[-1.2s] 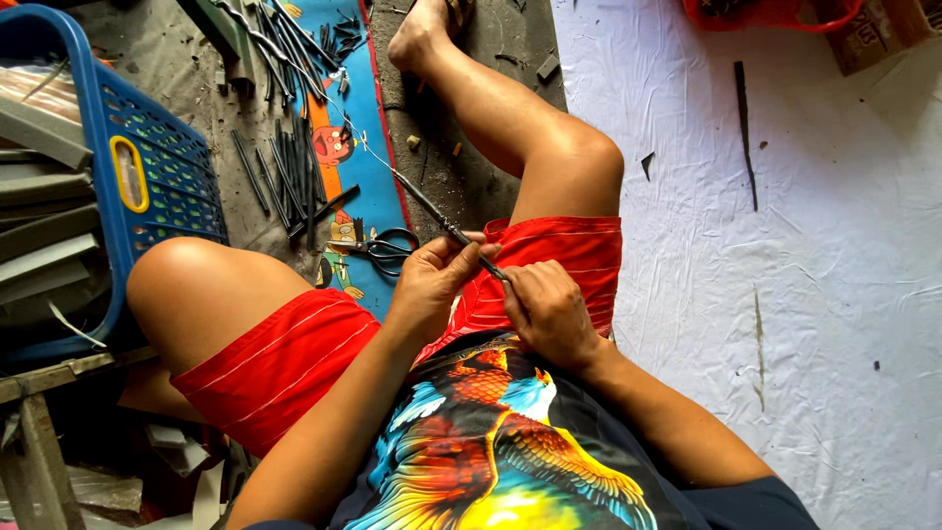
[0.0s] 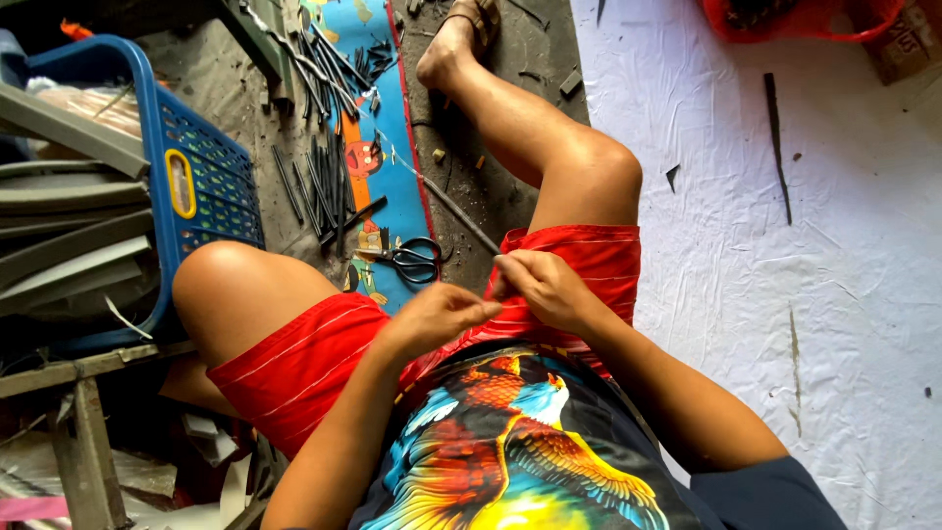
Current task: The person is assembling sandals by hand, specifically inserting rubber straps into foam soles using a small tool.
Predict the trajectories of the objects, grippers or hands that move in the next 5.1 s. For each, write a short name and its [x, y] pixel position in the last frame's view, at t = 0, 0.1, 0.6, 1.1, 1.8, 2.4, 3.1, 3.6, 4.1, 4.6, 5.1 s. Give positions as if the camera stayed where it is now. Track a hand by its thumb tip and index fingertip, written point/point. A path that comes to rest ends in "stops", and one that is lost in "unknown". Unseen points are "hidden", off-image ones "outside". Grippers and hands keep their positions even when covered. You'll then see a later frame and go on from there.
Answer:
black rubber strap: [474, 231] [471, 234] [465, 256] [460, 251] [419, 220] [385, 217] [388, 205] [361, 182] [393, 243] [434, 246] [518, 286]
thin metal wire: [395, 155] [398, 166] [380, 167] [379, 169] [360, 183] [319, 183] [332, 169] [308, 167] [337, 164] [363, 162] [387, 159]
left hand: [497, 307]/[494, 319] [472, 269]/[476, 259] [448, 218]/[458, 221] [423, 208]/[431, 199] [374, 199]/[353, 175] [346, 206]/[348, 209] [363, 205]/[347, 185] [342, 203]/[326, 210] [357, 205]/[352, 211] [401, 193]/[394, 198] [500, 243]/[497, 235]
right hand: [497, 254]/[496, 288] [504, 268]/[504, 304] [489, 291]/[496, 323] [476, 276]/[477, 296] [404, 221]/[394, 212] [372, 228]/[361, 219] [371, 217]/[363, 204] [347, 199]/[330, 196] [402, 247]/[402, 271] [458, 265]/[447, 288] [554, 316]/[549, 342]

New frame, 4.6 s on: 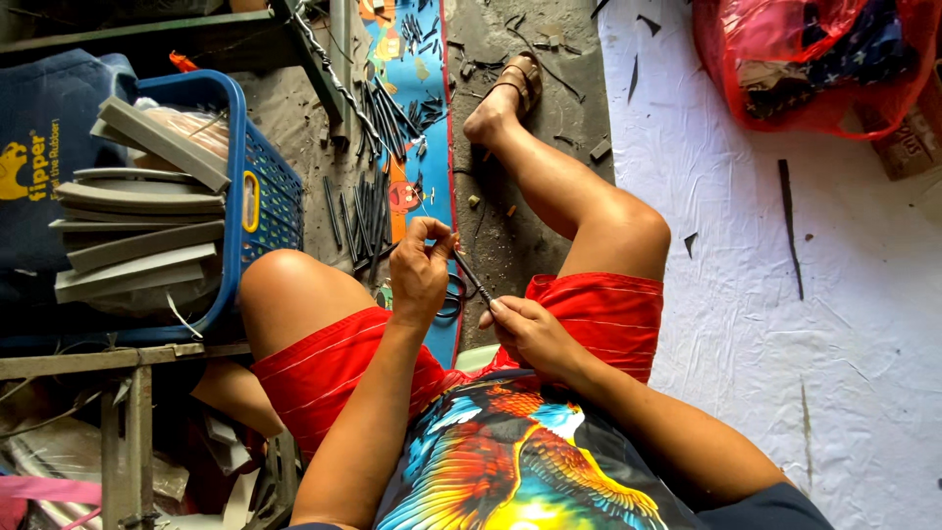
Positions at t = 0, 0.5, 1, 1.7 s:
black rubber strap: [475, 283] [549, 328] [497, 274] [359, 233]
thin metal wire: [425, 202] [444, 202] hidden hidden
orange strip: hidden [480, 243] [483, 231] [452, 209]
left hand: [453, 232]/[446, 236] [537, 286]/[535, 279] [447, 210]/[467, 215] [324, 186]/[331, 188]
right hand: [494, 302]/[482, 322] [580, 359]/[574, 383] [517, 297]/[505, 310] [385, 254]/[375, 272]

